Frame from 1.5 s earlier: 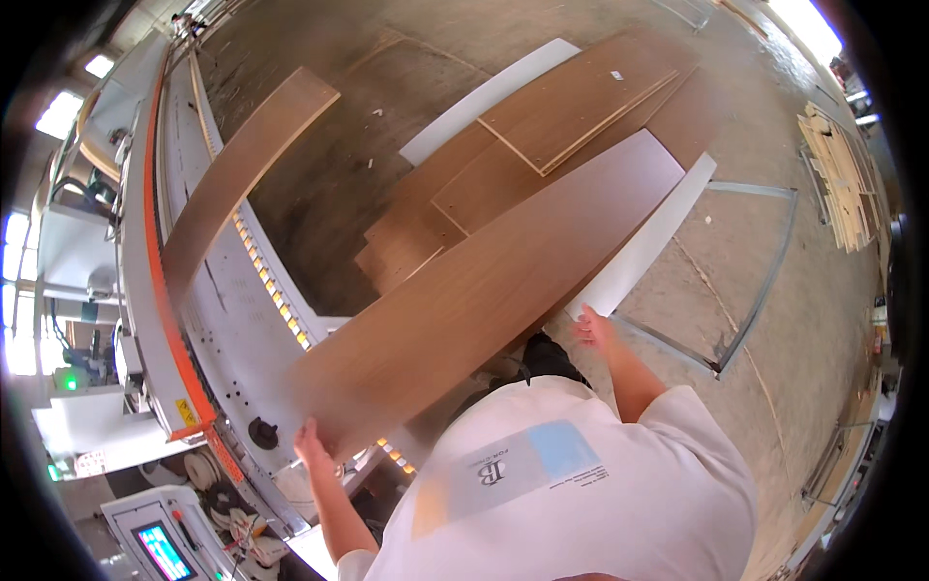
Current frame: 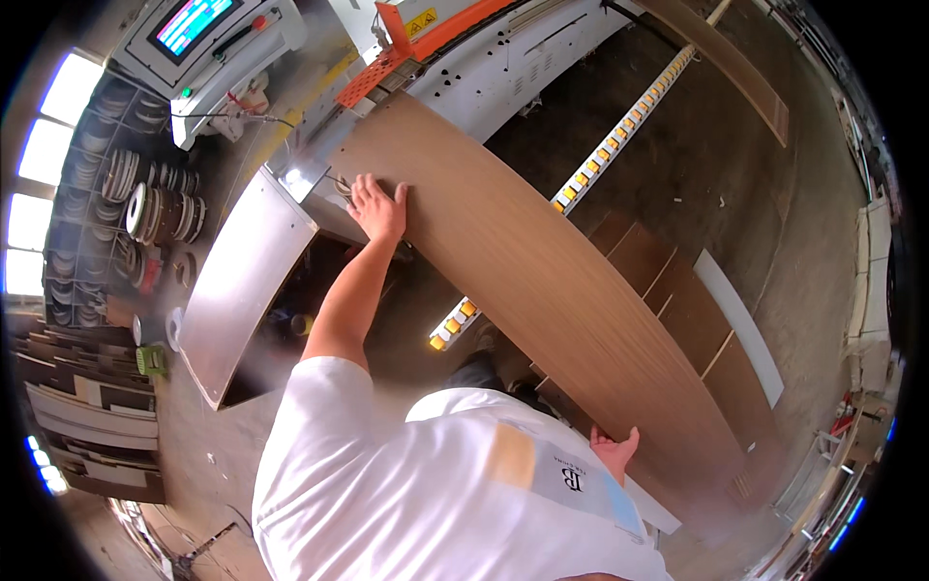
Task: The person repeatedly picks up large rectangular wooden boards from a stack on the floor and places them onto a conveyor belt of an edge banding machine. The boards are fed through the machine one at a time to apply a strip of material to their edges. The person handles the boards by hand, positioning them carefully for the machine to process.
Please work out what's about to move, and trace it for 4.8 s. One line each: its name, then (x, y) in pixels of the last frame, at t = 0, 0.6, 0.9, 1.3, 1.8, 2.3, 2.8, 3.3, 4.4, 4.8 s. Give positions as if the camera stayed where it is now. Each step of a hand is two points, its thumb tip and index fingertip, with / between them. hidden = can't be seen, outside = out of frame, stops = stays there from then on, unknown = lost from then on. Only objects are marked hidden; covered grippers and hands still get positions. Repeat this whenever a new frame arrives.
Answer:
long narrow brown board: (559, 298) (526, 242) (532, 228) (572, 195) (644, 218) (766, 56) stops
short brown grooved board with white label: (728, 414) (728, 414) (728, 414) (728, 414) (728, 414) (728, 414) (719, 397) (704, 414) (705, 407) (640, 341)
left hand: (403, 187)/(370, 177) (365, 155)/(354, 177) (374, 146)/(361, 166) (404, 117)/(390, 138) (443, 99)/(437, 104) (579, 335)/(578, 335) (531, 417)/(527, 413) (539, 415)/(532, 412) (632, 356)/(625, 359) (543, 259)/(530, 267)
right hand: (637, 426)/(620, 421) (620, 381)/(609, 382) (632, 367)/(621, 370) (658, 333)/(648, 335) (615, 339)/(613, 340) (590, 420)/(580, 425) (671, 391)/(661, 396) (659, 420)/(649, 426) (615, 406)/(603, 389) (620, 418)/(600, 410)

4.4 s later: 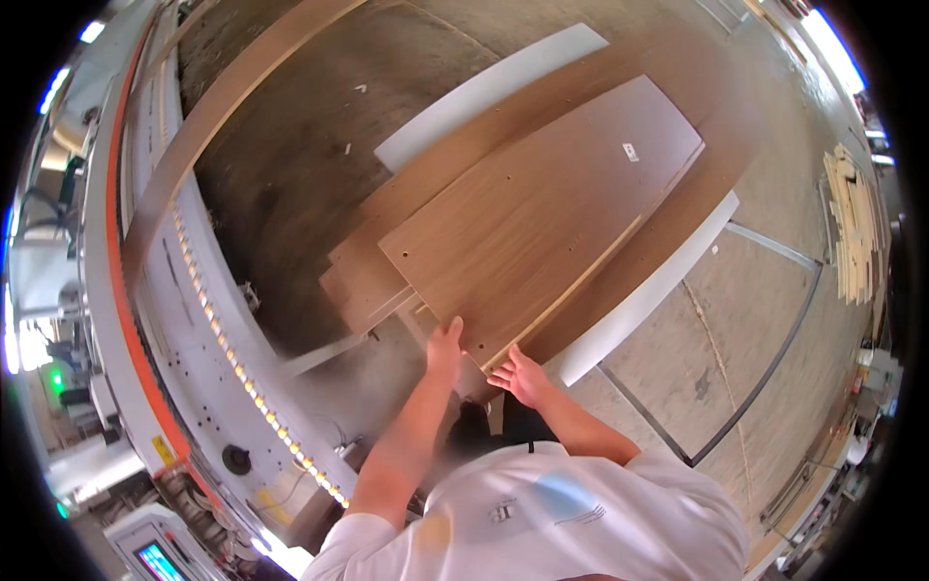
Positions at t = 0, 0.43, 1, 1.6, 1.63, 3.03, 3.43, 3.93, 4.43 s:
short brown grooved board with white label: (555, 211) (378, 382) (359, 409) (382, 387) (384, 385) (295, 507) (290, 515) (280, 470) (245, 435)
left hand: (454, 321)/(460, 324) (318, 435)/(326, 445) (276, 482)/(267, 475) (259, 346)/(244, 336) (258, 360)/(242, 349) (287, 506)/(270, 502) (282, 505)/(269, 504) (275, 482)/(262, 482) (243, 450)/(233, 451)
right hand: (516, 344)/(498, 347) (534, 342)/(527, 347) (479, 390)/(485, 396) (528, 360)/(531, 365) (534, 354)/(536, 359) (533, 373)/(522, 376) (481, 412)/(483, 420) (463, 371)/(470, 377) (414, 345)/(418, 337)

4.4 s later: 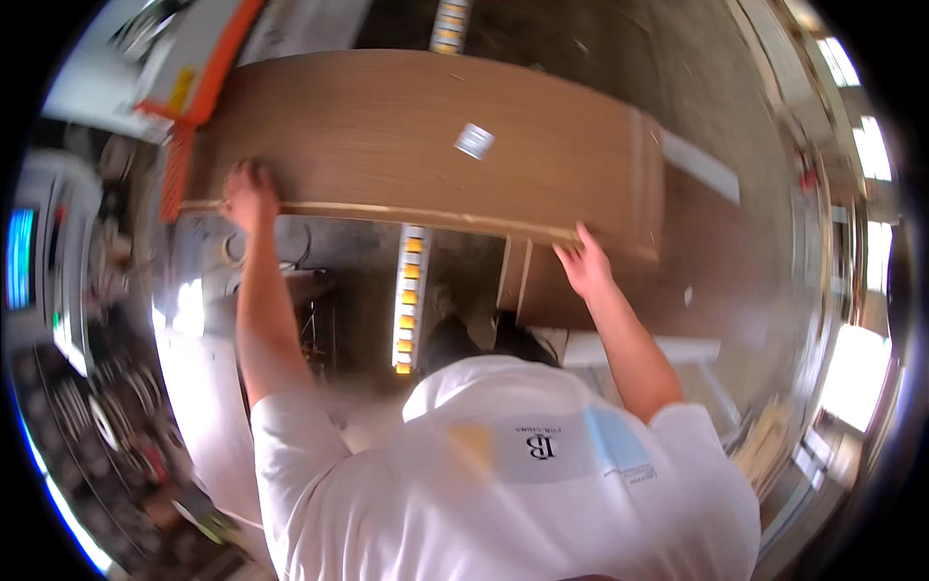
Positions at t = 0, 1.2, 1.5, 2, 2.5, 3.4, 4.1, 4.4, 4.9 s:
short brown grooved board with white label: (433, 141) outside stops
long wide plain brown board: hidden (651, 236) (651, 243) (654, 240) (672, 255) (577, 262) (524, 258) (488, 261) (496, 249)
left hand: (264, 170)/(248, 161) (567, 232)/(552, 219) (561, 224)/(545, 212) (557, 209)/(549, 209) (586, 244)/(569, 246) (293, 234)/(297, 239) (324, 303)/(300, 284) (329, 299)/(297, 284) (303, 289)/(279, 273)
right hand: (582, 231)/(572, 228) (561, 389)/(554, 393) (559, 387)/(551, 394) (560, 383)/(550, 391) (564, 373)/(558, 379) (553, 359)/(550, 362) (628, 316)/(615, 318) (638, 307)/(625, 305) (656, 327)/(641, 322)

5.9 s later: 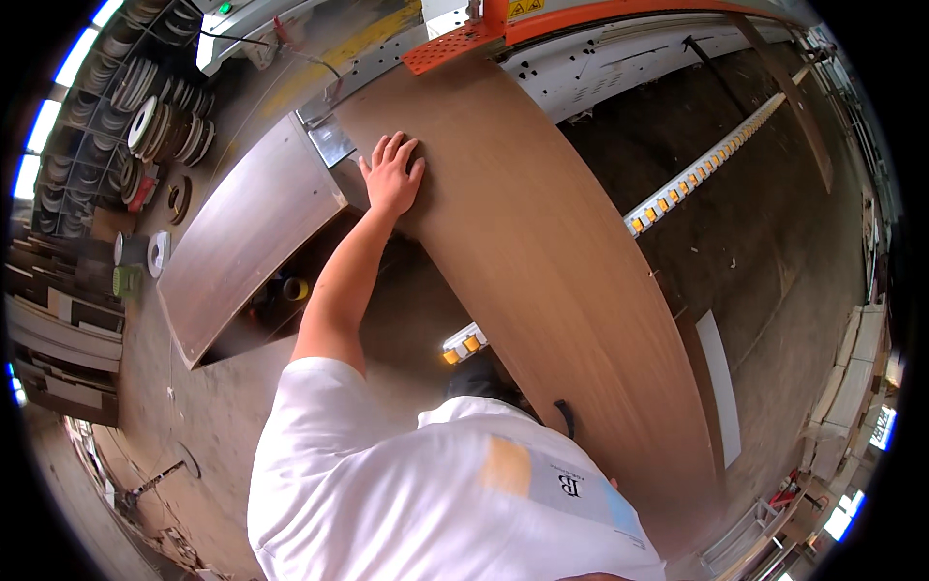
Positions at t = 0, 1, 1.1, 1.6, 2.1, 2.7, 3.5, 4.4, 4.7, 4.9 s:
long wide plain brown board: (559, 269) (628, 251) (647, 262) (690, 268) stops
long wide brown grooved board with white label: (593, 447) (593, 447) (593, 447) (593, 447) (591, 457) (601, 454) (569, 374) (538, 336) (540, 337) (550, 338)
left hand: (420, 162)/(413, 141) (508, 100)/(499, 82) (529, 104)/(523, 85) (561, 370)/(559, 366) (543, 368)/(536, 362) (569, 394)/(562, 387) (474, 166)/(461, 168) (451, 245)/(445, 210) (456, 248)/(452, 214) (455, 244)/(452, 213)
right hand: (627, 475)/(616, 465) (678, 417)/(666, 412) (649, 428)/(640, 423) (520, 483)/(515, 484) (504, 509)/(498, 507) (501, 493)/(495, 490) (536, 468)/(526, 463) (580, 478)/(575, 465) (586, 481)/(580, 473) (591, 501)/(585, 488)

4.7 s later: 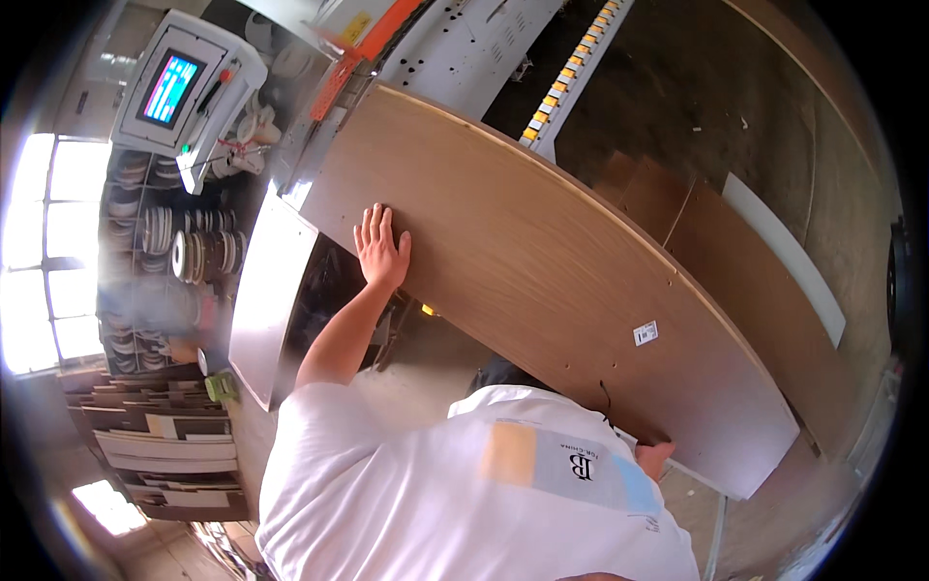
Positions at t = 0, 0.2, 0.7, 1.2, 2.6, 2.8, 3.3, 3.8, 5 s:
long wide brown grooved board with white label: (566, 290) (577, 287) (572, 265) (553, 231) (669, 160) (693, 125) stops
long brown grooved board with white label: hidden hidden hidden hidden (724, 420) (724, 420) (724, 420) (723, 420) (683, 418)
left hand: (404, 234)/(387, 210) (405, 232)/(389, 208) (366, 200)/(352, 184) (361, 185)/(346, 173) (437, 83)/(424, 73) (498, 126)/(495, 108) (602, 350)/(599, 351) (636, 363)/(625, 360) (451, 195)/(446, 200)
right hand: (672, 431)/(666, 425) (682, 453)/(674, 440) (681, 444)/(667, 427) (694, 428)/(676, 413) (583, 426)/(593, 429) (573, 448)/(569, 451) (576, 456)/(571, 458) (564, 483)/(556, 482) (578, 436)/(576, 434)

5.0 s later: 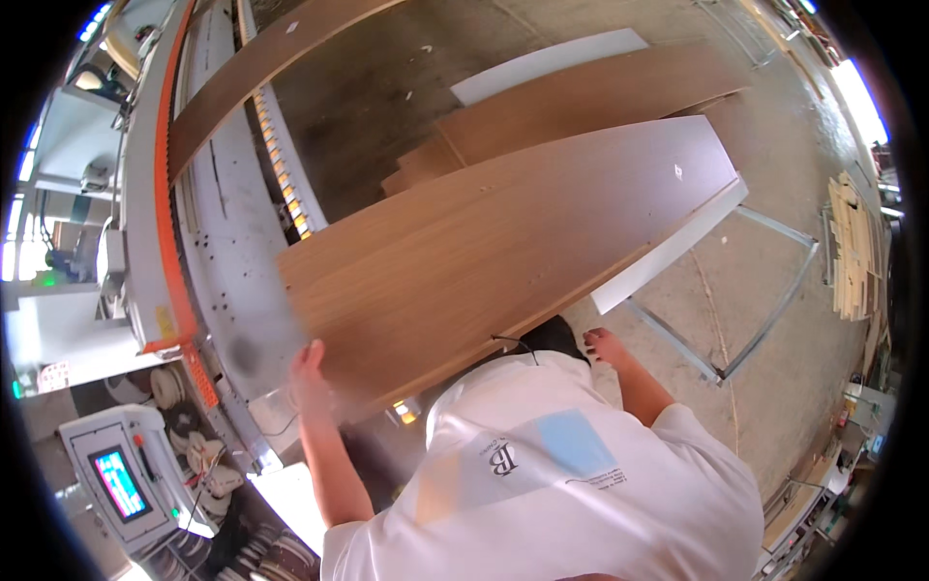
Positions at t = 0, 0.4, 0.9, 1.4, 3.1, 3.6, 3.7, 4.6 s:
long brown grooved board with white label: (523, 247) (471, 280) (458, 285) (443, 295) (381, 218) (413, 155) (405, 148) (368, 64)
left hand: (316, 344)/(320, 349) (254, 421)/(247, 423) (341, 398)/(312, 400) (344, 392)/(318, 395) (252, 352)/(239, 360) (236, 314)/(225, 318) (248, 306)/(237, 308) (493, 364)/(490, 365)
right hand: (586, 336)/(587, 336) (603, 307)/(603, 312) (622, 250)/(610, 257) (638, 235)/(626, 239) (549, 172)/(550, 185) (499, 249)/(502, 254) (510, 302)/(519, 300) (617, 274)/(614, 284)

